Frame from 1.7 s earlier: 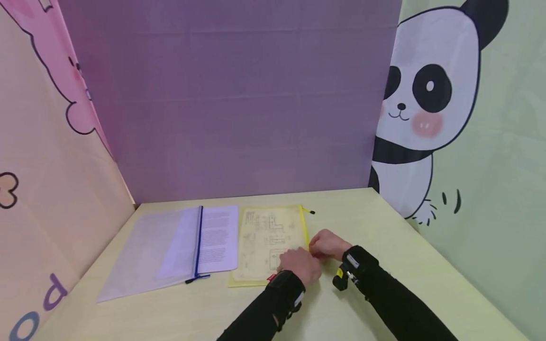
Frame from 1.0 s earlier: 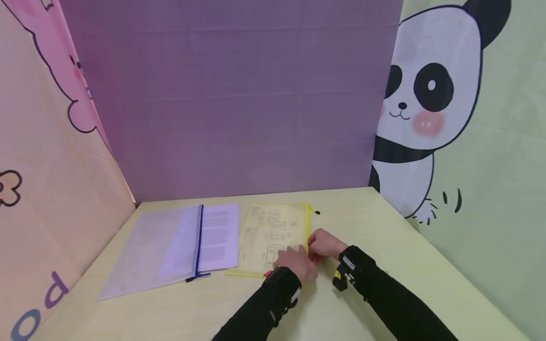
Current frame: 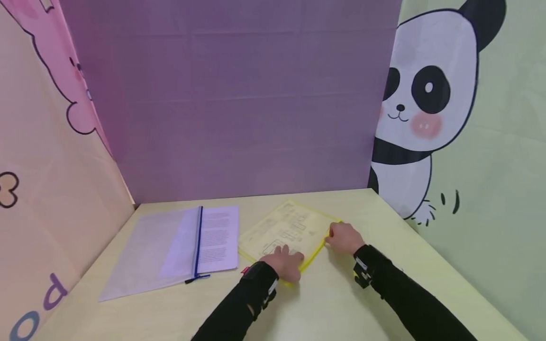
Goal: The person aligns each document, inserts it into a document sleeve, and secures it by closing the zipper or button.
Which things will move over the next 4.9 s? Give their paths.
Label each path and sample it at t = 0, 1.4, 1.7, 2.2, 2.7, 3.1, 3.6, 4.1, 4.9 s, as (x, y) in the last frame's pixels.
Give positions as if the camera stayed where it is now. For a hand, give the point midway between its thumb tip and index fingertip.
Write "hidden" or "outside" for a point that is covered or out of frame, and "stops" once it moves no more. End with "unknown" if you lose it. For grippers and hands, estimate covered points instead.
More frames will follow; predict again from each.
left hand: (301, 268) (288, 261) stops
right hand: (330, 239) (364, 238) (360, 238) (358, 241) (355, 244) (344, 248) (343, 249) (337, 251) (330, 254)

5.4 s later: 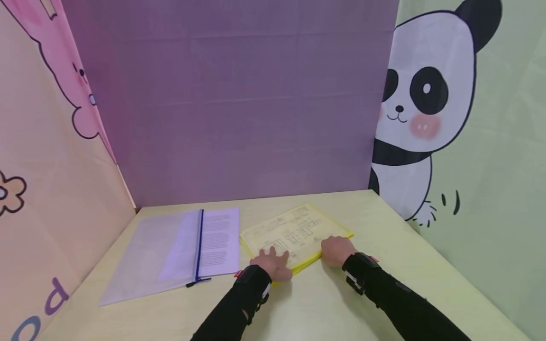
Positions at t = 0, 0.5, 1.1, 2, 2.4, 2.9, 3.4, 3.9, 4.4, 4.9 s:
yellow zip sleeve with diagram sheet: (294, 238) (293, 237) (292, 238) (293, 238) (292, 238) (292, 239) (293, 239) (289, 240) (281, 240) (273, 244)
right hand: (329, 255) (322, 260) (321, 260) (314, 265) (308, 270) (305, 274) (301, 277) (302, 277) (309, 271) (317, 255)

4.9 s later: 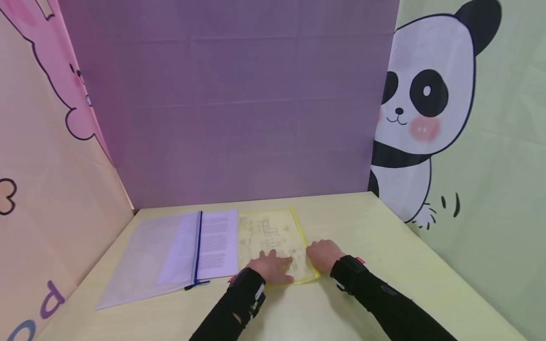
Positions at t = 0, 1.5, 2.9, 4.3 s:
right hand: (316, 257) (319, 258) (320, 270) (321, 265)

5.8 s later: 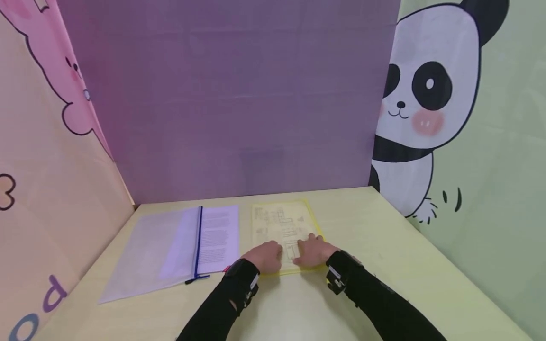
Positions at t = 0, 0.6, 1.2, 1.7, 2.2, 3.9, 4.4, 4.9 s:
yellow zip sleeve with diagram sheet: (286, 236) (309, 234) (327, 232) (341, 231) (340, 231) (361, 228) stops
left hand: (278, 263) (276, 258) (236, 234) (183, 239) (129, 262) unknown
right hand: (297, 253) (316, 254) (335, 253) (349, 252) (349, 252) (332, 235) (257, 234) (215, 257)

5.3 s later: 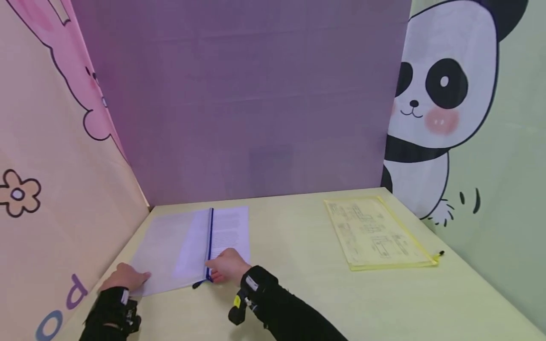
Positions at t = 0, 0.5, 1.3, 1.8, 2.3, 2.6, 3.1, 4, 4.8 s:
clear sleeve with blue zipper: (172, 252) (174, 251) (231, 229) (276, 232) (283, 240) (279, 245) (270, 249) stops
lavender printed sheet: (215, 241) (215, 241) (215, 241) (215, 241) (214, 243) (210, 244) (206, 246) stops
left hand: (137, 274) (139, 271) (201, 236) (249, 242) (258, 267) (253, 271) (263, 271) (303, 276) (303, 276)
right hand: (210, 265) (200, 270) (268, 246) (316, 252) (326, 269) (326, 276) (321, 285) (314, 293) (312, 290)

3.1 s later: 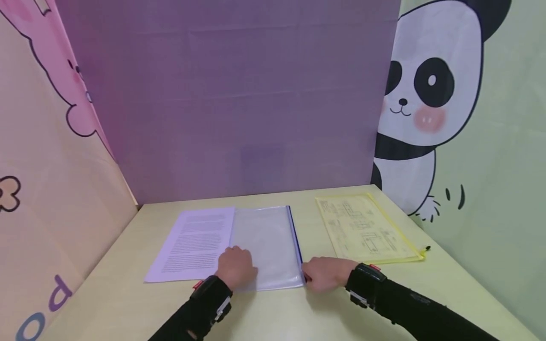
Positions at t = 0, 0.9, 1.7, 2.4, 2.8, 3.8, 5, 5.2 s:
left hand: (254, 268) (293, 273) stops
right hand: (311, 281) (305, 290) (302, 286) (302, 280) (300, 277) (301, 270) (301, 260) (300, 259)

